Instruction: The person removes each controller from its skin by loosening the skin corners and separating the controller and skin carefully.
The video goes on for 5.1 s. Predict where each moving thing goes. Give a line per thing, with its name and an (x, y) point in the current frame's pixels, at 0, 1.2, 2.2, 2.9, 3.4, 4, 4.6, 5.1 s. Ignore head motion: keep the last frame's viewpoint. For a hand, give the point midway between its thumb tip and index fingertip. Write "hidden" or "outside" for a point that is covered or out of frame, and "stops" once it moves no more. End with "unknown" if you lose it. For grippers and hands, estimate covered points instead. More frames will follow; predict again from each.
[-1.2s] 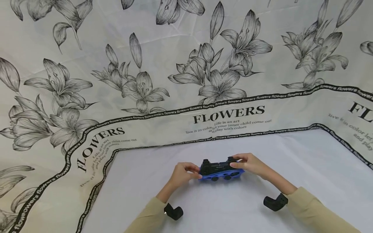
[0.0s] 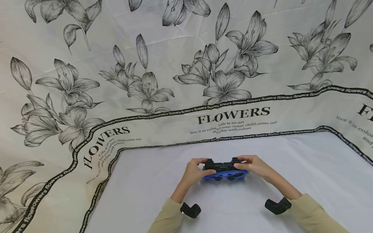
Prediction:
right hand: (241, 161) (241, 161) (238, 166) (238, 167) (239, 168) (237, 169) (236, 173) (241, 172)

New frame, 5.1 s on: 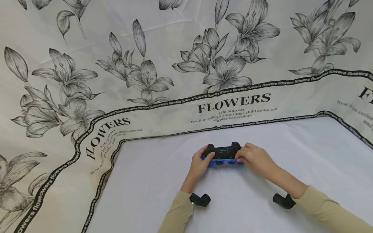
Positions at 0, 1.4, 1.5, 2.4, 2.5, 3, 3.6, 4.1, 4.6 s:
blue silicone controller skin: (225, 161) (223, 163) (223, 163) (220, 162) (220, 161) (217, 161) (216, 162) (216, 166) (219, 167)
right hand: (242, 160) (243, 164) (242, 164) (228, 162) (227, 162) (226, 160) (224, 162) (226, 168) (230, 169)

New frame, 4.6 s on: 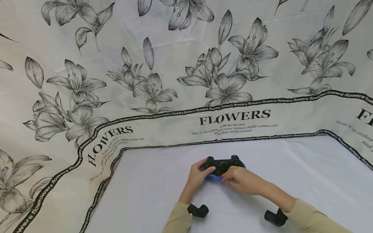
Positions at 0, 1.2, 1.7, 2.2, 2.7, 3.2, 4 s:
left hand: (217, 162) (211, 169) (211, 170) (210, 169) (210, 172) stops
right hand: (229, 182) (249, 169) (251, 172) (251, 172) (252, 171) (253, 172) (253, 175)

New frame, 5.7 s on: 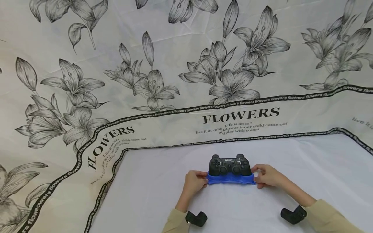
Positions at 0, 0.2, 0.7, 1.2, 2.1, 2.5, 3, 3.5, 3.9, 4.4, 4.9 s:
blue silicone controller skin: (231, 179) (230, 177) (230, 176) (232, 178) (231, 173) (230, 175) (231, 175) (231, 178) (232, 174) stops
right hand: (257, 176) (257, 175) (257, 175) (259, 176) (256, 172) (255, 174) (255, 174) (254, 178) (255, 173) (254, 169) (254, 172)

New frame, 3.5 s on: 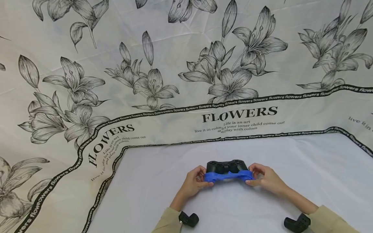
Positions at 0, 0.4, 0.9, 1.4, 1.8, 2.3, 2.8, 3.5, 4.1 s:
left hand: (215, 179) (216, 176) (214, 170) (215, 175) (216, 173) (215, 174) (215, 175) (216, 175) (212, 179)
right hand: (252, 176) (253, 171) (251, 167) (252, 170) (254, 170) (253, 172) (254, 174) (253, 176) (250, 180)

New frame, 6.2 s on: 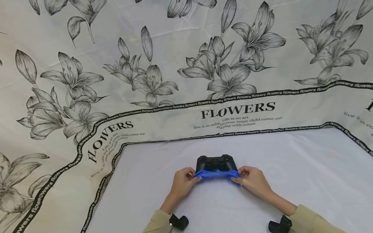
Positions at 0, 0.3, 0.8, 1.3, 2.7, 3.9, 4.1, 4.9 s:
blue silicone controller skin: (217, 174) (217, 175) (218, 178) (218, 179) (215, 180) (220, 183) (222, 185) (226, 185)
left hand: (204, 177) (204, 177) (204, 178) (204, 179) (201, 178) (209, 176) (212, 178) (215, 179)

